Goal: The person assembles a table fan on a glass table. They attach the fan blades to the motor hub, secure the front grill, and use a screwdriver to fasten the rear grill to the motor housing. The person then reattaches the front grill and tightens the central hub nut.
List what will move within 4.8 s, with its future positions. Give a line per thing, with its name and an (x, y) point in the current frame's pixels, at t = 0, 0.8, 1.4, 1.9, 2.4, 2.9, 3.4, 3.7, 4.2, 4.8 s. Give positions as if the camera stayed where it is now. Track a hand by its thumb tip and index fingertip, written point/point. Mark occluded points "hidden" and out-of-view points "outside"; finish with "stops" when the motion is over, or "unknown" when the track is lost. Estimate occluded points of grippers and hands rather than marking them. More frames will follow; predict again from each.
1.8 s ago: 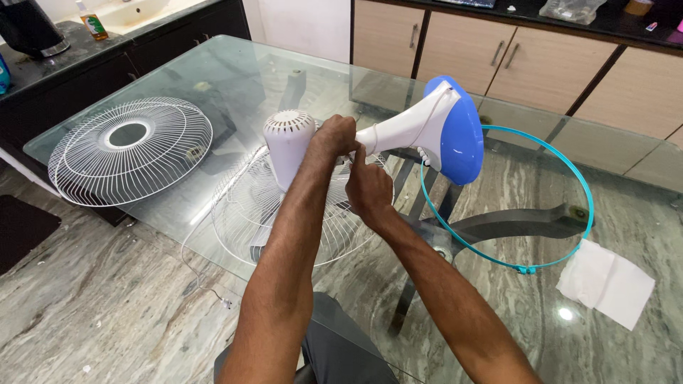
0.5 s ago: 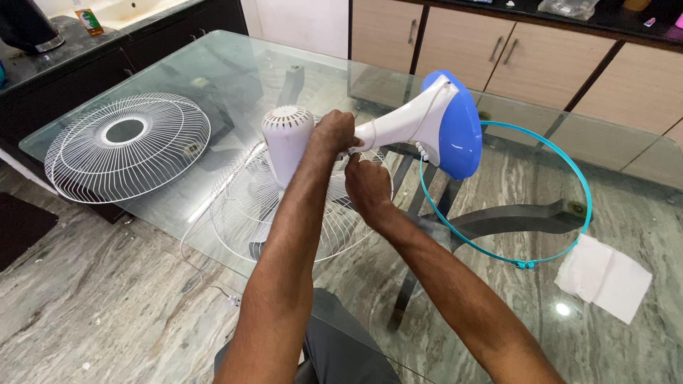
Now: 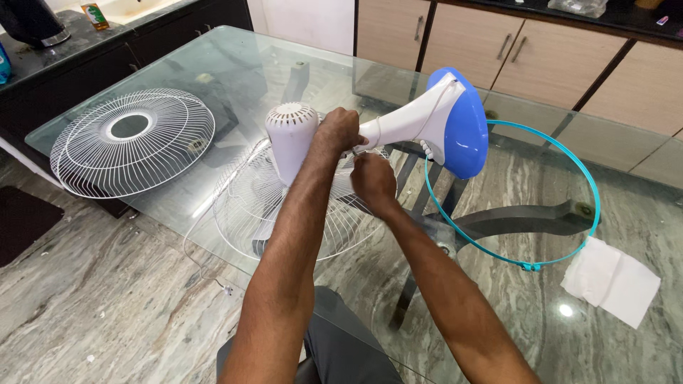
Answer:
white table fan with blue base: (376, 132) (381, 130) (378, 131) (378, 131) (379, 130) (380, 129) (376, 135) (361, 134) (358, 130) (348, 115)
green-handled screwdriver: (356, 155) hidden hidden (355, 156) (356, 155) (359, 157) (453, 142) (485, 121) (484, 118) (438, 131)
left hand: (365, 146)/(349, 131) (368, 146)/(352, 132) (366, 145)/(351, 133) (367, 146)/(351, 131) (366, 147)/(350, 132) (365, 144)/(351, 137) (363, 175)/(356, 150) (364, 256)/(351, 197) (330, 239)/(331, 189) (273, 196)/(274, 152)
right hand: (357, 158)/(355, 167) (361, 166)/(364, 162) (363, 165)/(366, 151) (359, 165)/(360, 164) (357, 160)/(358, 169) (358, 164)/(362, 169) (443, 137)/(451, 133) (456, 126)/(489, 115) (461, 124)/(483, 122) (415, 132)/(438, 136)

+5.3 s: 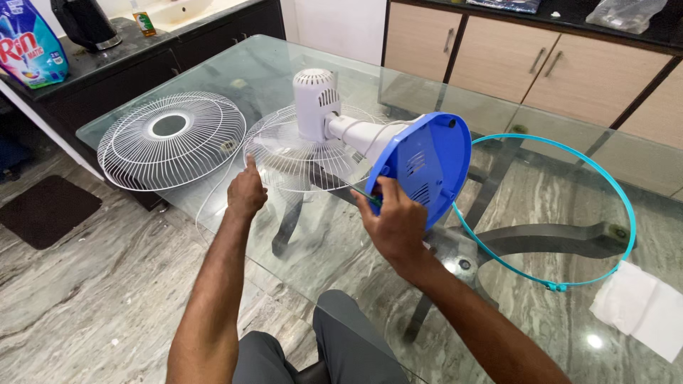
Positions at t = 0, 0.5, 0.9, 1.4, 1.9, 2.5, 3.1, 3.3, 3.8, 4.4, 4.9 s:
white table fan with blue base: (368, 139) (342, 144) (332, 148) (334, 140) stops
green-handled screwdriver: (370, 197) (308, 197) (311, 207) (363, 224) (352, 231) (352, 230) (348, 222) (346, 220) (352, 217) stops
left hand: (263, 191)/(247, 154) (285, 179)/(278, 167) (278, 183)/(301, 180) (333, 219)/(327, 213) (337, 208)/(333, 210) stops
right hand: (354, 192)/(376, 184) (297, 196)/(324, 168) (295, 216)/(319, 181) (359, 224)/(359, 213) (347, 233)/(348, 216) (347, 228)/(350, 212) (345, 219)/(355, 221) (343, 219)/(353, 218) (347, 211)/(354, 216) (354, 223)/(355, 215) (347, 214)/(356, 213)

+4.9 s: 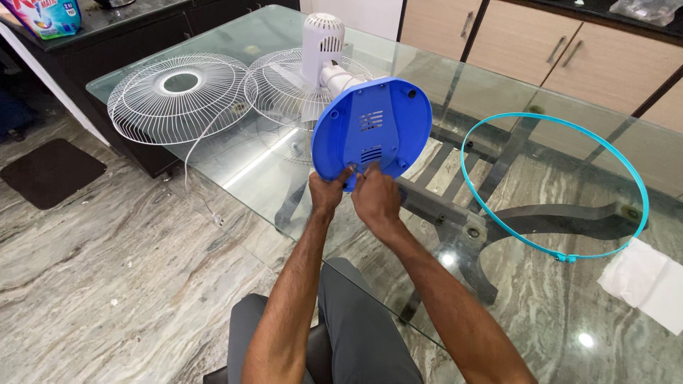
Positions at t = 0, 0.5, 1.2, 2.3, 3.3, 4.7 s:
right hand: (359, 175)/(368, 175) (358, 179)/(367, 175) (365, 179)/(367, 173) (357, 180)/(365, 173) (362, 172)/(365, 180) (358, 171)/(361, 188)

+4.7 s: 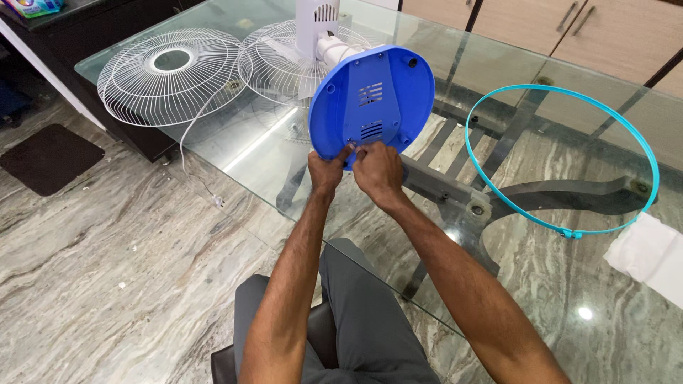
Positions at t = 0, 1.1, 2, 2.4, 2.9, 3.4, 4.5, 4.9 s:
right hand: (357, 149)/(361, 167) (355, 152)/(363, 152) (365, 165)/(367, 155) (366, 173)/(364, 154) (366, 174)/(363, 153) (363, 171)/(359, 150) (358, 167)/(364, 160) (363, 166)/(368, 155)

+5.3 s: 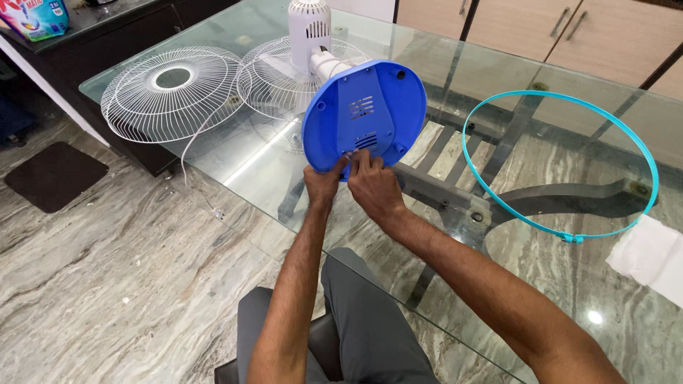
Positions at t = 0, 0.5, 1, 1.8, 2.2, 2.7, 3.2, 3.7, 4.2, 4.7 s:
green-handled screwdriver: (351, 161) (349, 158) (347, 161) (349, 162) (358, 166) (388, 100) (383, 96) (379, 91) stops
left hand: (346, 156)/(339, 158) (345, 157)/(340, 160) (344, 157)/(340, 162) (345, 160)/(340, 162) (345, 160)/(337, 162) (354, 101)/(330, 53) (358, 94)/(351, 71) (357, 92)/(360, 65) stops
right hand: (362, 171)/(365, 159) (357, 180)/(359, 162) (357, 180)/(362, 166) (353, 168)/(357, 174) (354, 171)/(359, 168) (389, 113)/(391, 89) (380, 104)/(391, 94) (377, 100)/(389, 89) (374, 98)/(385, 93) (373, 96)/(385, 91)

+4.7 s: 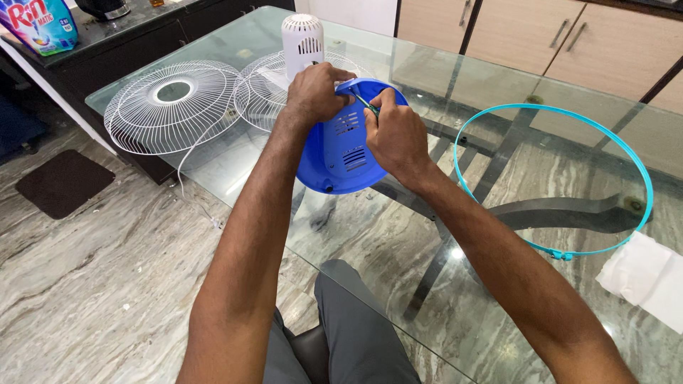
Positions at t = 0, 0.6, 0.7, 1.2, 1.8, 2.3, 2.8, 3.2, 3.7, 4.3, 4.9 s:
green-handled screwdriver: (370, 107) (372, 102) (372, 102) (365, 96) (366, 92) (364, 89) (371, 93) (366, 91) stops
left hand: (350, 104)/(352, 78) (349, 103)/(352, 78) (349, 102)/(352, 78) (353, 101)/(355, 77) (355, 97)/(359, 75) (356, 98)/(360, 76) (356, 96)/(360, 74) (358, 95)/(355, 78) (358, 93)/(356, 75) stops
right hand: (364, 111)/(377, 106) (366, 104)/(379, 104) (365, 103)/(380, 105) (367, 102)/(379, 98) (362, 95)/(384, 91) (371, 95)/(380, 90) (363, 97)/(384, 89) (366, 100)/(379, 89) (366, 100)/(379, 92) (376, 98)/(382, 93) (367, 99)/(380, 89)

